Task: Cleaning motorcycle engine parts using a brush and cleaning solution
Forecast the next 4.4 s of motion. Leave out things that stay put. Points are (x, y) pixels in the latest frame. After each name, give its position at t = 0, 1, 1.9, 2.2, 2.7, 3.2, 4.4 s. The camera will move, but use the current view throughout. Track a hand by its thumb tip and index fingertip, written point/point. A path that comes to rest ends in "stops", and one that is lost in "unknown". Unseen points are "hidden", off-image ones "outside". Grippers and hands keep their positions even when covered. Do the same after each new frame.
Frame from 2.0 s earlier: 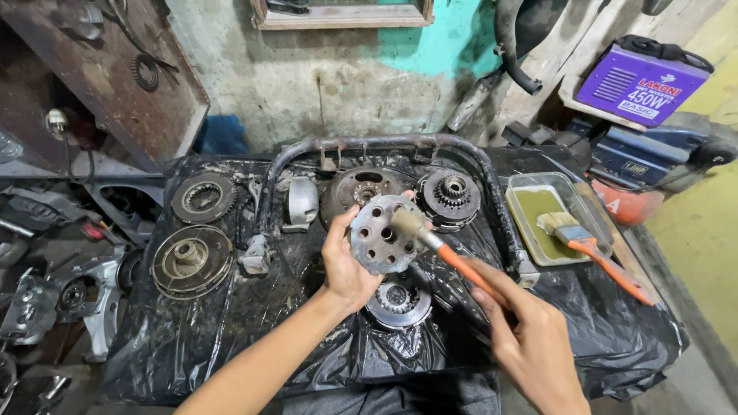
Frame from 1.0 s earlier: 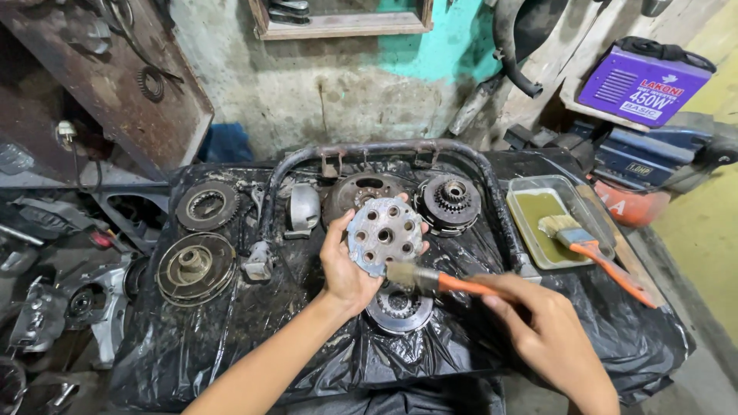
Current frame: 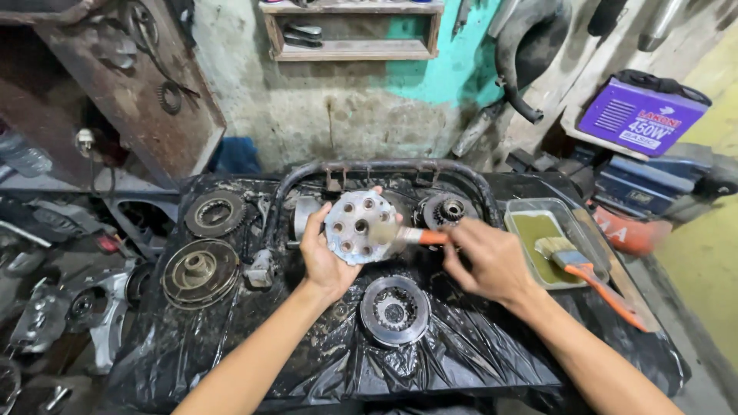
round metal clutch plate with holes: (361, 227) (368, 231) (368, 231) (366, 228) (366, 231) (376, 234) (384, 246)
orange-handled paintbrush: (430, 237) (435, 229) (435, 229) (441, 228) (435, 217) (446, 212) (449, 206)
left hand: (333, 204)/(370, 186) (337, 200)/(369, 195) (340, 197)/(382, 192) (340, 195)/(378, 189) (341, 196)/(389, 192) (351, 197)/(401, 204) (363, 207)/(408, 214)
right hand: (446, 246)/(449, 245) (451, 239)/(448, 229) (461, 236)/(455, 224) (460, 228)/(455, 227) (460, 220)/(448, 222) (472, 217)/(457, 213) (481, 182)/(472, 191)

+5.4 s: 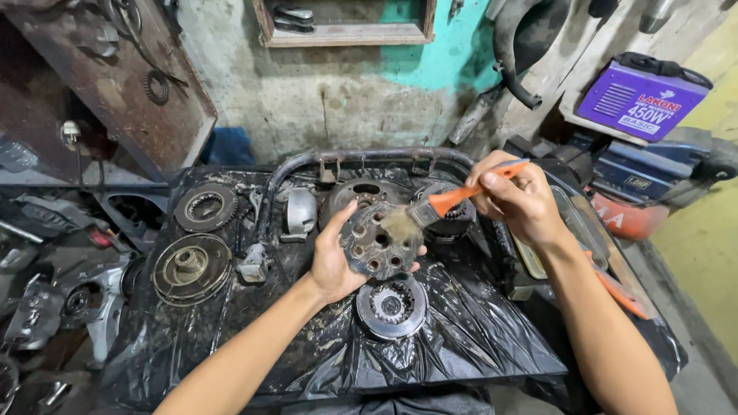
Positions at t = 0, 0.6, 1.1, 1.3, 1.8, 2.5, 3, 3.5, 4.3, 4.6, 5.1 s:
orange-handled paintbrush: (450, 199) (456, 208) (453, 201) (454, 197) (459, 191) (447, 193) (450, 193) (427, 213) (421, 207) (415, 213) (408, 222)
left hand: (358, 200)/(408, 208) (363, 202)/(414, 209) (362, 203)/(412, 213) (361, 204)/(409, 214) (361, 202)/(409, 206) (358, 199)/(405, 206) (359, 201)/(406, 206) (356, 200)/(405, 204) (350, 201)/(397, 202) stops
right hand: (485, 176)/(471, 183) (488, 179)/(472, 185) (486, 174)/(473, 184) (488, 170)/(475, 179) (492, 165)/(481, 174) (481, 167)/(464, 176) (489, 169)/(471, 178) (462, 190)/(450, 199) (458, 193)/(442, 201) (451, 197)/(437, 203) (441, 206)/(428, 210)

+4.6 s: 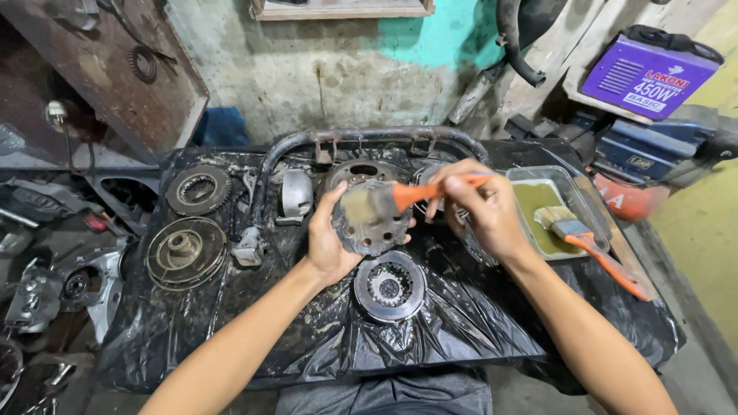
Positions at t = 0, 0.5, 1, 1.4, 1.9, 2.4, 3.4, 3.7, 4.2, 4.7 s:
round metal clutch plate with holes: (371, 218) (372, 219) (370, 215) (366, 213) (364, 212) (366, 211) (366, 214) (371, 217) (378, 222) (384, 229)
orange-handled paintbrush: (412, 195) (404, 204) (415, 184) (418, 183) (419, 187) (424, 204) (437, 183) (456, 179) (457, 268) (422, 273)
left hand: (345, 183)/(390, 185) (346, 184)/(390, 183) (344, 177)/(385, 180) (338, 177)/(378, 179) (334, 176)/(380, 174) (332, 180)/(370, 178) (337, 177)/(383, 179) (342, 181)/(390, 184) (348, 189)/(398, 189) (351, 193)/(413, 222)
right hand: (449, 178)/(435, 184) (438, 188)/(425, 192) (450, 174)/(435, 173) (453, 171)/(439, 173) (455, 172)/(439, 175) (458, 174)/(441, 185) (482, 159)/(461, 170) (499, 168)/(475, 170) (498, 276)/(480, 268) (461, 294)/(441, 289)

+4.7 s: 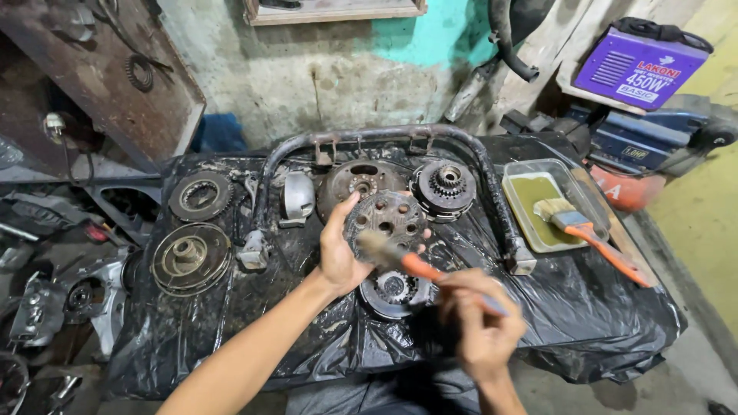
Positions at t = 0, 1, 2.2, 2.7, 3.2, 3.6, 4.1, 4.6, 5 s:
orange-handled paintbrush: (424, 270) (423, 270) (468, 244) (476, 244) (478, 246) (442, 254) (446, 250) (444, 252) (408, 270)
left hand: (352, 195)/(414, 220) (356, 203)/(413, 228) (360, 207)/(393, 206) (359, 209)/(388, 207) (354, 201)/(411, 199) (341, 197)/(389, 201) (351, 202)/(386, 215) (344, 201)/(387, 208) (344, 200)/(409, 199)
right hand: (463, 288)/(443, 284) (466, 288)/(448, 281) (507, 274)/(494, 265) (514, 270)/(500, 266) (520, 274)/(504, 267) (482, 281)/(467, 272) (487, 274)/(470, 264) (485, 271)/(468, 264) (445, 284)/(427, 277)

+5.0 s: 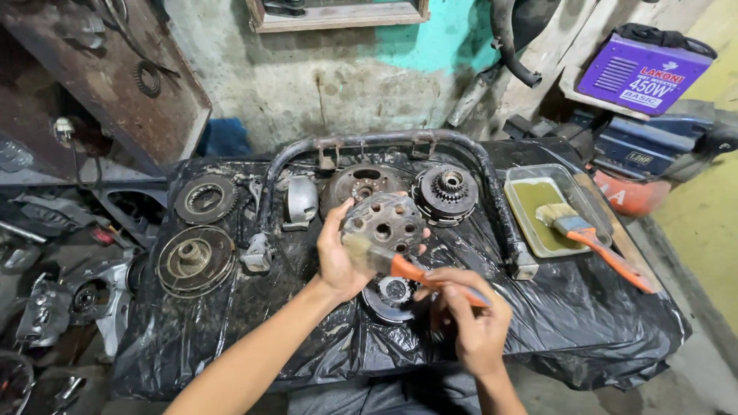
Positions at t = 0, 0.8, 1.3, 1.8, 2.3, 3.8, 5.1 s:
orange-handled paintbrush: (411, 271) (440, 255) (443, 252) (434, 263) (441, 257) (450, 264) (446, 266)
left hand: (348, 202)/(412, 201) (339, 199)/(386, 199) (346, 203)/(378, 209) (344, 199)/(404, 207) (342, 201)/(375, 219) (347, 202)/(389, 207) (357, 202)/(410, 201)
right hand: (446, 285)/(429, 278) (483, 271)/(464, 269) (483, 269)/(466, 262) (474, 274)/(456, 270) (483, 273)/(465, 266) (492, 267)/(473, 265) (489, 275)/(472, 272)

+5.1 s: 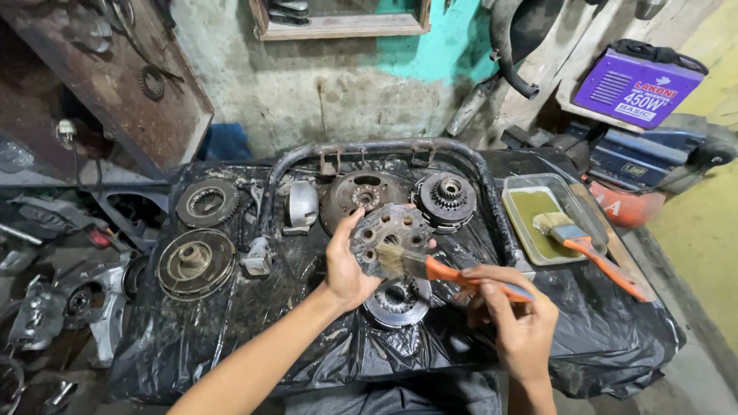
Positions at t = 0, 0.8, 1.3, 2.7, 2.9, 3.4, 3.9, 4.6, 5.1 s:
orange-handled paintbrush: (445, 272) (489, 249) (468, 249) (435, 272) (441, 260) (455, 272) (433, 272) (447, 259) (444, 263)
left hand: (358, 209)/(410, 208) (354, 209)/(402, 203) (352, 209)/(398, 209) (350, 208)/(404, 207) (350, 208)/(393, 222) (346, 206)/(403, 207) (347, 206)/(395, 210) (349, 207)/(395, 210) (347, 209)/(389, 225)
right hand: (487, 281)/(471, 278) (539, 271)/(520, 263) (512, 271)/(496, 261) (474, 299)/(458, 290) (476, 292)/(462, 277) (500, 284)/(481, 277) (472, 294)/(455, 284) (485, 287)/(467, 273) (483, 289)/(466, 278)

